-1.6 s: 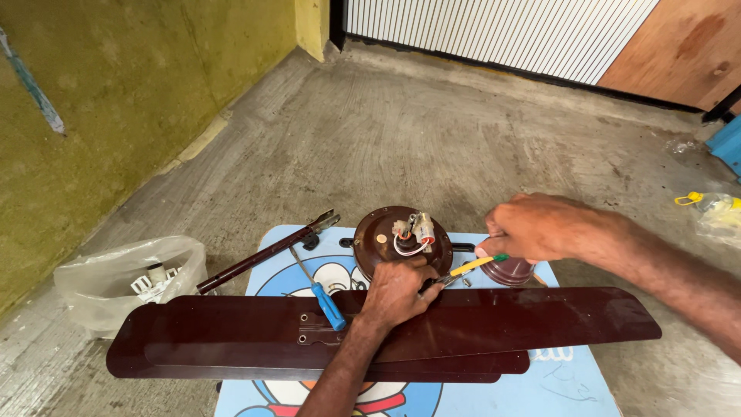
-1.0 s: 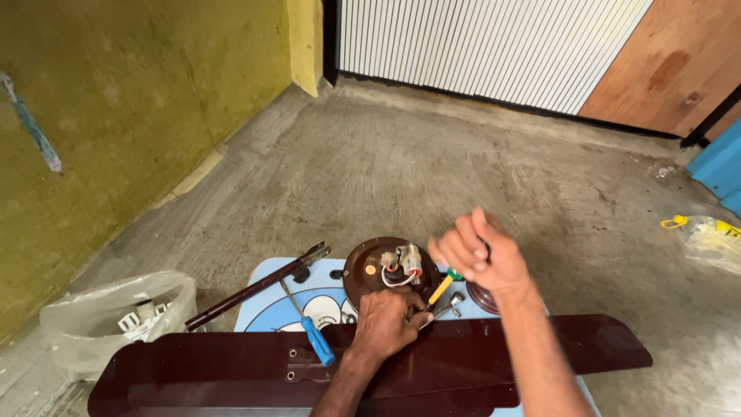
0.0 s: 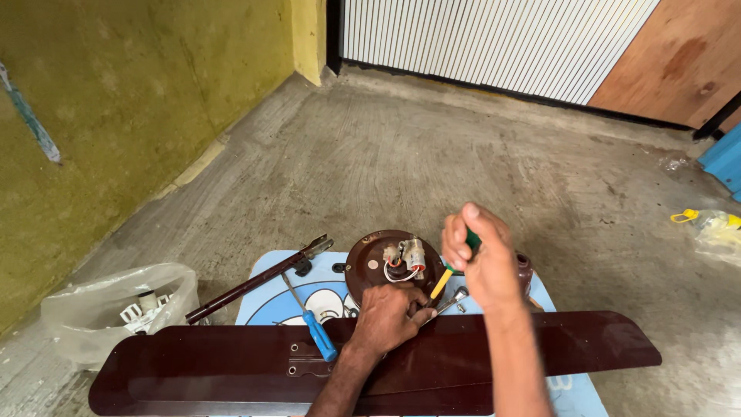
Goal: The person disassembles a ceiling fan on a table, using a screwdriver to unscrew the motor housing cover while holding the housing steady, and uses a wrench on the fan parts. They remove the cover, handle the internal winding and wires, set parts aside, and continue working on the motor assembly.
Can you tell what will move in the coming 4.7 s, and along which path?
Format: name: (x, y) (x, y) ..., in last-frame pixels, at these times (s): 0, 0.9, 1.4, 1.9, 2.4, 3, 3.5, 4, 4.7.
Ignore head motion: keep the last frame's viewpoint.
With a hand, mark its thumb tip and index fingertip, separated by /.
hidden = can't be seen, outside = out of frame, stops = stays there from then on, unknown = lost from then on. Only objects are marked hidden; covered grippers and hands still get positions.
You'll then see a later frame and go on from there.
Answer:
green and yellow screwdriver: (449, 271) (449, 275) (507, 270) (474, 271) (448, 275) (438, 282) (427, 291) (426, 280) (497, 274)
round maroon fan motor housing: (393, 268) (398, 263) (406, 276) (403, 270) (403, 274) (402, 271) (399, 273) (400, 272) (417, 274)
left hand: (432, 316)/(425, 304) (431, 317)/(422, 306) (417, 302)/(392, 302) (427, 329)/(431, 302) (415, 326)/(412, 307) (417, 324)/(415, 310) (414, 325)/(413, 315) (408, 325)/(404, 313) (388, 307)/(392, 298)
right hand: (475, 213)/(469, 242) (487, 207)/(476, 238) (564, 208)/(554, 238) (523, 210)/(510, 238) (490, 208)/(479, 235) (464, 218)/(458, 246) (448, 232)/(450, 265) (443, 220)/(449, 249) (562, 209)/(550, 240)

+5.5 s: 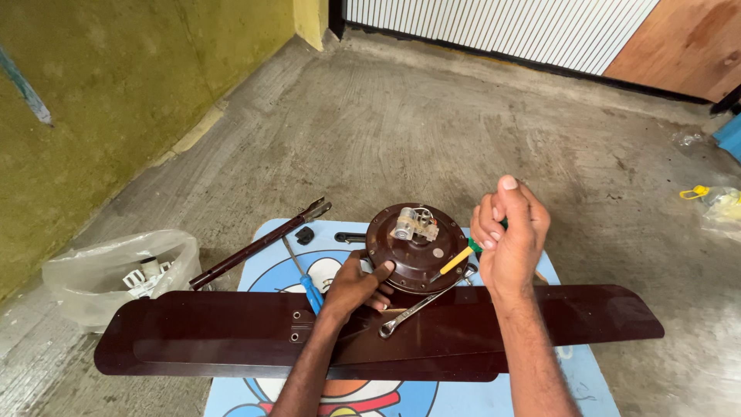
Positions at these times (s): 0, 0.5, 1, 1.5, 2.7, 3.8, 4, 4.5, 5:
green and yellow screwdriver: (468, 251) (493, 265) (479, 265) (471, 262) (455, 248) (462, 252) (467, 253) (454, 261) (455, 236)
left hand: (388, 263)/(374, 256) (376, 251)/(368, 256) (375, 257)/(366, 250) (426, 293)/(433, 275) (424, 294)/(422, 282) (437, 262)/(420, 209) (438, 260)/(417, 212) (441, 260)/(417, 211) (391, 268)/(386, 247)
right hand: (512, 181)/(506, 217) (558, 209)/(545, 244) (542, 208)/(531, 244) (532, 197)/(517, 233) (474, 175)/(485, 212) (503, 178)/(503, 224) (521, 188)/(512, 236) (472, 187)/(483, 227) (503, 168)/(502, 214)

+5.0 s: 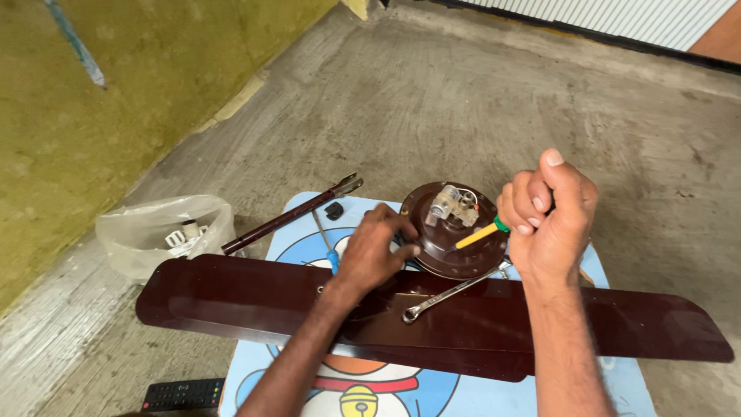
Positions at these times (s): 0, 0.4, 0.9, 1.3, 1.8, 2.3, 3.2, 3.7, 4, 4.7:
green and yellow screwdriver: (491, 228) (453, 230) (444, 225) (431, 226) (439, 226) (440, 231) (440, 226) (439, 242) (439, 239) (463, 243)
round maroon fan motor housing: (453, 229) (439, 232) (439, 233) (431, 230) (436, 228) (436, 229) (434, 225) (427, 230) (427, 231) (435, 229)
left hand: (418, 255)/(414, 232) (418, 271)/(416, 259) (419, 275)/(420, 260) (422, 277)/(420, 265) (426, 277)/(424, 265) (431, 276)/(426, 265) (431, 276)/(427, 263) (429, 282)/(422, 271) (421, 280)/(420, 268) (443, 180)/(436, 186)
right hand: (556, 155)/(549, 208) (504, 147)/(502, 196) (486, 135)/(484, 185) (450, 149)/(452, 189) (460, 148)/(462, 187) (459, 162)/(464, 199) (450, 152)/(452, 191) (450, 184)/(469, 219) (444, 171)/(460, 207) (498, 176)/(502, 224)

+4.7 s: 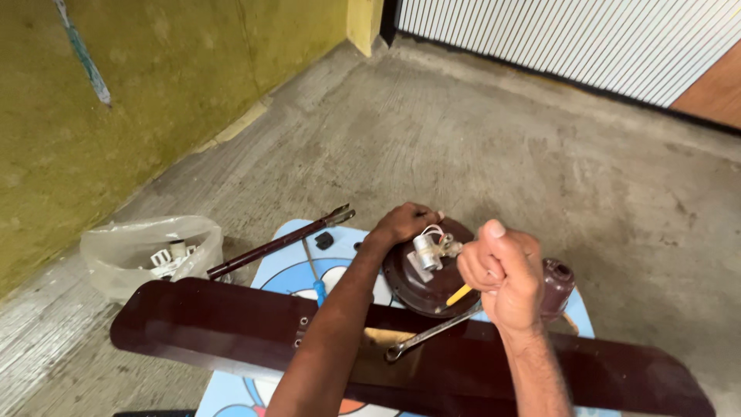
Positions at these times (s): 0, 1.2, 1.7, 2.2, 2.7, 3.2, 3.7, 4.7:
green and yellow screwdriver: (464, 290) (468, 297) (493, 290) (508, 280) (464, 274) (468, 276) (462, 282) (472, 291)
left hand: (441, 220)/(434, 224) (434, 214)/(425, 224) (428, 211)/(423, 216) (404, 222)/(402, 224) (404, 304)/(408, 289) (427, 316)/(428, 302) (436, 321)/(435, 308) (440, 219)/(433, 220)
right hand: (499, 226)/(502, 273) (498, 232)/(501, 277) (556, 229)/(527, 276) (575, 211)/(563, 258) (537, 214)/(508, 236) (526, 214)/(501, 234) (492, 228)/(480, 244) (519, 242)/(523, 283)

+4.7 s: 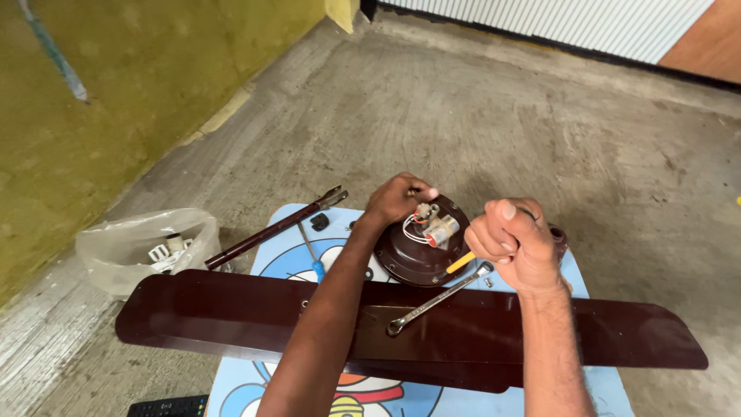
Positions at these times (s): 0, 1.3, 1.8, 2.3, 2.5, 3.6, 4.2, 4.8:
green and yellow screwdriver: (468, 257) (468, 263) (473, 255) (475, 256) (482, 254) (284, 233) (206, 149) (273, 199)
round maroon fan motor housing: (424, 237) (425, 238) (427, 236) (427, 237) (426, 236) (411, 246) stops
translucent plastic bag of parts: (148, 248) (148, 248) (148, 248) (148, 248) (148, 248) (208, 236) (114, 166) (184, 162)
left hand: (436, 191)/(429, 193) (437, 196)/(430, 190) (436, 194)/(430, 189) (432, 195)/(426, 188) (428, 193)/(421, 185) (192, 249)/(156, 210) (72, 118)/(13, 52) (191, 64)/(196, 30)
right hand: (511, 205)/(518, 245) (510, 206)/(513, 250) (515, 190)/(511, 240) (535, 183)/(509, 226) (538, 185)/(521, 232) (268, 247)/(276, 236) (170, 182)/(196, 180) (217, 223)/(230, 231)

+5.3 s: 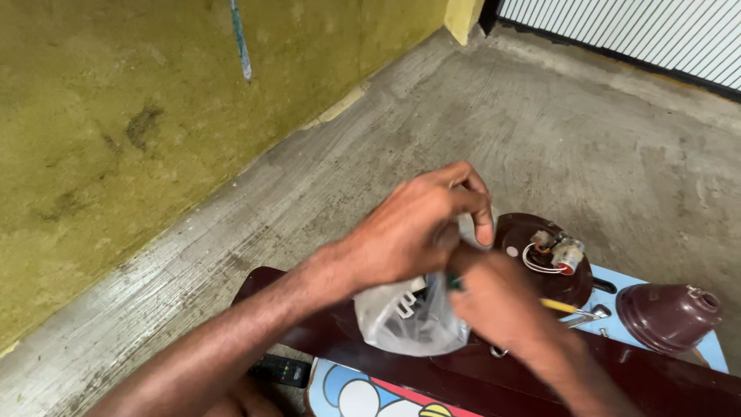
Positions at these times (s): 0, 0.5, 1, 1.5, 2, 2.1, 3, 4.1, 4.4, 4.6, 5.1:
green and yellow screwdriver: (549, 303) (546, 317) (487, 272) (570, 323) (666, 315) (709, 320) (646, 322) outside outside outside hidden
round maroon fan motor housing: (542, 261) (542, 261) (542, 261) (542, 261) (542, 261) (542, 261) (542, 261) (550, 279) stops
translucent plastic bag of parts: (412, 303) (437, 289) (411, 268) (408, 270) (428, 232) (412, 176) (361, 241) stops
small amber-handled screwdriver: hidden hidden hidden (426, 255) (512, 215) (563, 213) (542, 321) (481, 226) (483, 236) (501, 243) (503, 250)
left hand: (440, 238)/(477, 238) (374, 252)/(428, 221) (355, 254)/(409, 224) (396, 225)/(401, 217) (373, 146)/(375, 135) (315, 96)/(314, 86) (282, 208)/(274, 204) (484, 241)/(480, 228) (488, 250)/(488, 233) (500, 263)/(498, 242) (515, 270)/(506, 248)
right hand: (452, 285)/(452, 271) (436, 275)/(416, 254) (404, 253)/(399, 247) (436, 269)/(440, 248) (546, 200)/(532, 202) (595, 205)/(582, 206) (552, 309)/(555, 302) (540, 279)/(593, 253) (548, 286)/(584, 241) (540, 273)/(591, 232) (537, 280)/(583, 230)

